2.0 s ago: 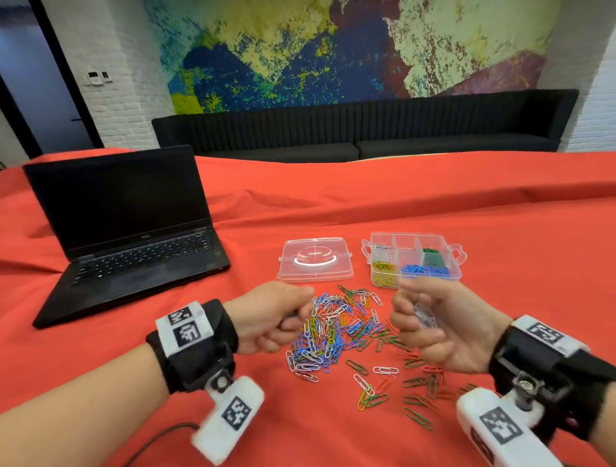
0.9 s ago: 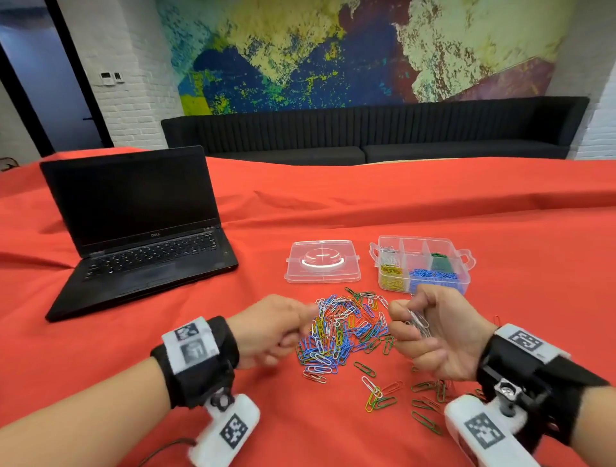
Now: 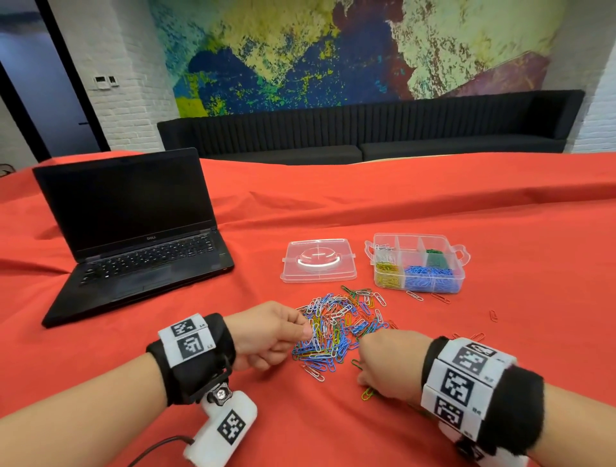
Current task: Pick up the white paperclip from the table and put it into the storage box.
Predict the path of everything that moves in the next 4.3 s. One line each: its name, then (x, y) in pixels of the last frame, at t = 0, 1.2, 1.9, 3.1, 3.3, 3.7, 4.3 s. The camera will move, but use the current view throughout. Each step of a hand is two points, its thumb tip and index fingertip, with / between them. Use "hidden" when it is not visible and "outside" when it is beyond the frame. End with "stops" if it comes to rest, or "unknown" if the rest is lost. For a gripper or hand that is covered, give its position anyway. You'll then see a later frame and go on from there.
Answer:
bunch of white paperclips: hidden (435, 305) hidden (490, 250) (484, 253) (463, 244) (386, 252)
left hand: (314, 332)/(304, 335) (330, 317)/(320, 322) (385, 291)/(385, 291) (388, 231)/(385, 237) (392, 229)/(383, 235) (379, 218)/(380, 226) (366, 243)/(369, 243)
right hand: (358, 372)/(371, 360) (422, 293)/(427, 295) (423, 300)/(414, 305) (482, 230)/(471, 233) (474, 233)/(460, 237) (458, 221)/(439, 233) (405, 214)/(395, 223)

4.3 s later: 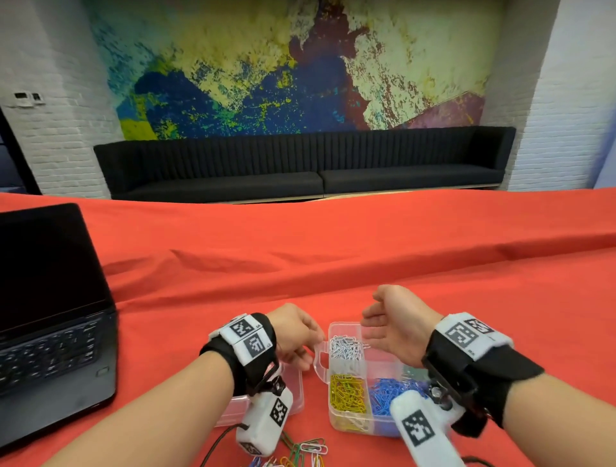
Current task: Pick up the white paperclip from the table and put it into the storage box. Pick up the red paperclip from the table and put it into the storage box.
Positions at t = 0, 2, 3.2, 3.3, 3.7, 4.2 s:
left hand: (316, 342)/(321, 342) (326, 330)/(327, 333) (350, 344)/(350, 353) (366, 369)/(367, 381) outside/(422, 466) outside
right hand: (367, 304)/(355, 314) (357, 343)/(368, 343) (509, 452)/(487, 440) outside/(475, 442) outside outside

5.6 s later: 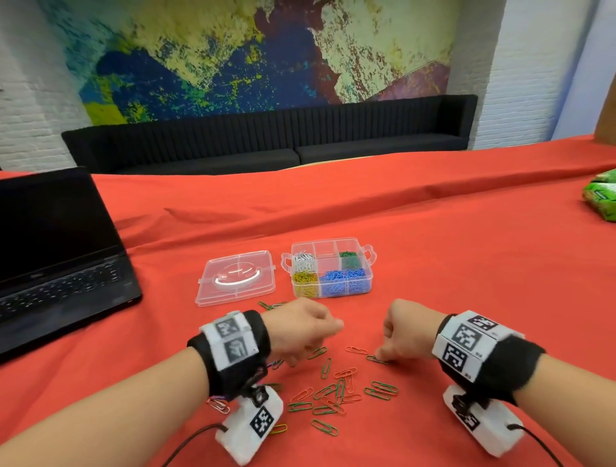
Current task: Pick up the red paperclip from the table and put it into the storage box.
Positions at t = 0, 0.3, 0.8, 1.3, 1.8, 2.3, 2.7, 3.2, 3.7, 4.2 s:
bunch of red paperclips: hidden hidden hidden hidden (292, 303) (279, 322) (268, 337) (255, 356) (234, 344) (212, 332)
left hand: (343, 322)/(326, 335) (351, 367)/(342, 366) (334, 331)/(346, 337) (334, 364)/(338, 368) (298, 304)/(304, 302) (314, 381)/(304, 380) (293, 383)/(287, 390) (288, 318)/(276, 335) (324, 398)/(326, 396) (250, 302)/(246, 304)
right hand: (375, 352)/(395, 347) (386, 352)/(397, 355) (404, 360)/(409, 362) (408, 361)/(413, 364) (408, 363)/(433, 350) (423, 381)/(437, 385) (384, 321)/(377, 325) (370, 350)/(370, 354) (353, 393)/(351, 394) (365, 417)/(373, 416)

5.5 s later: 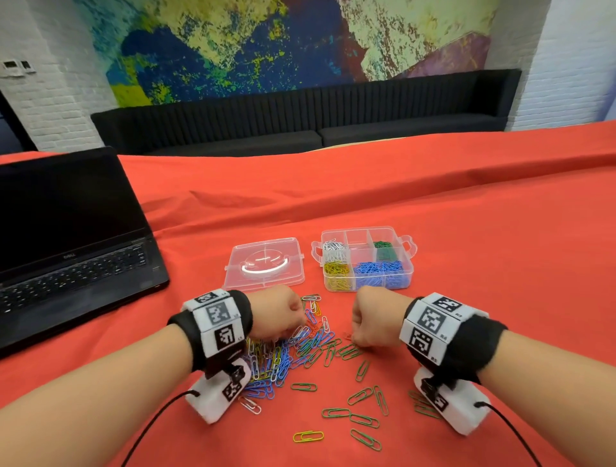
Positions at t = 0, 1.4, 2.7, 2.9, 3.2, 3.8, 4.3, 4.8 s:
left hand: (305, 318)/(296, 327) (293, 291)/(290, 299) (268, 336)/(263, 325) (259, 332)/(254, 324) (267, 332)/(262, 323) (236, 290)/(232, 296) (269, 327)/(269, 324) (254, 333)/(253, 333)
right hand: (355, 334)/(365, 332) (332, 321)/(328, 326) (290, 311)/(281, 318) (304, 321)/(293, 325) (286, 324)/(279, 321) (281, 321)/(275, 320) (301, 293)/(308, 294) (287, 316)/(272, 330)

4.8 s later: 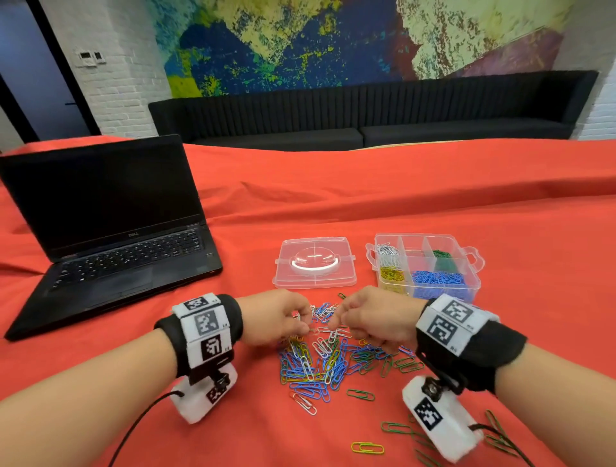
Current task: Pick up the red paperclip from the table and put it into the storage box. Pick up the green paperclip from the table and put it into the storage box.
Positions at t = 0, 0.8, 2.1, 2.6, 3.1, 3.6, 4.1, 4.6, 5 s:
bunch of red paperclips: hidden hidden hidden (479, 241) (482, 241) (458, 231) (416, 251) stops
left hand: (309, 330)/(308, 330) (310, 312)/(303, 318) (320, 293)/(314, 301) (409, 230)/(404, 237) (416, 227)/(418, 231) (413, 215)/(408, 221) (375, 237)/(383, 243) (414, 336)/(414, 335) (423, 420)/(427, 365)
right hand: (345, 318)/(329, 330) (317, 310)/(327, 317) (387, 294)/(387, 305) (487, 214)/(456, 226) (492, 212)/(464, 225) (470, 202)/(446, 218) (428, 211)/(424, 222) (462, 328)/(457, 328) (496, 421)/(469, 377)

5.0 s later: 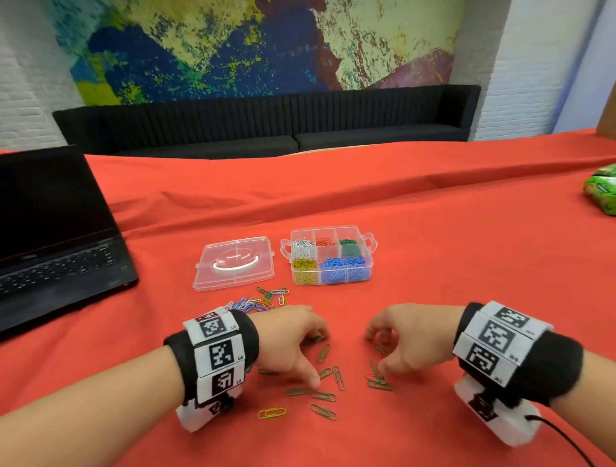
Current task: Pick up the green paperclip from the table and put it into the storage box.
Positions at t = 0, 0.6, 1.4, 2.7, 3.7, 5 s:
bunch of green paperclips: hidden hidden (396, 345) (376, 361) hidden hidden
bunch of green paperclips: hidden hidden hidden (261, 354) (188, 348) hidden
left hand: (321, 381)/(329, 336) (318, 350)/(325, 351) (309, 358)/(304, 366) (282, 343)/(277, 352) (219, 318)/(204, 335) (278, 335)/(272, 329)
right hand: (376, 368)/(362, 339) (370, 341)/(360, 345) (371, 337)/(371, 346) (374, 333)/(355, 341) (302, 366)/(303, 360) (314, 338)/(312, 341)

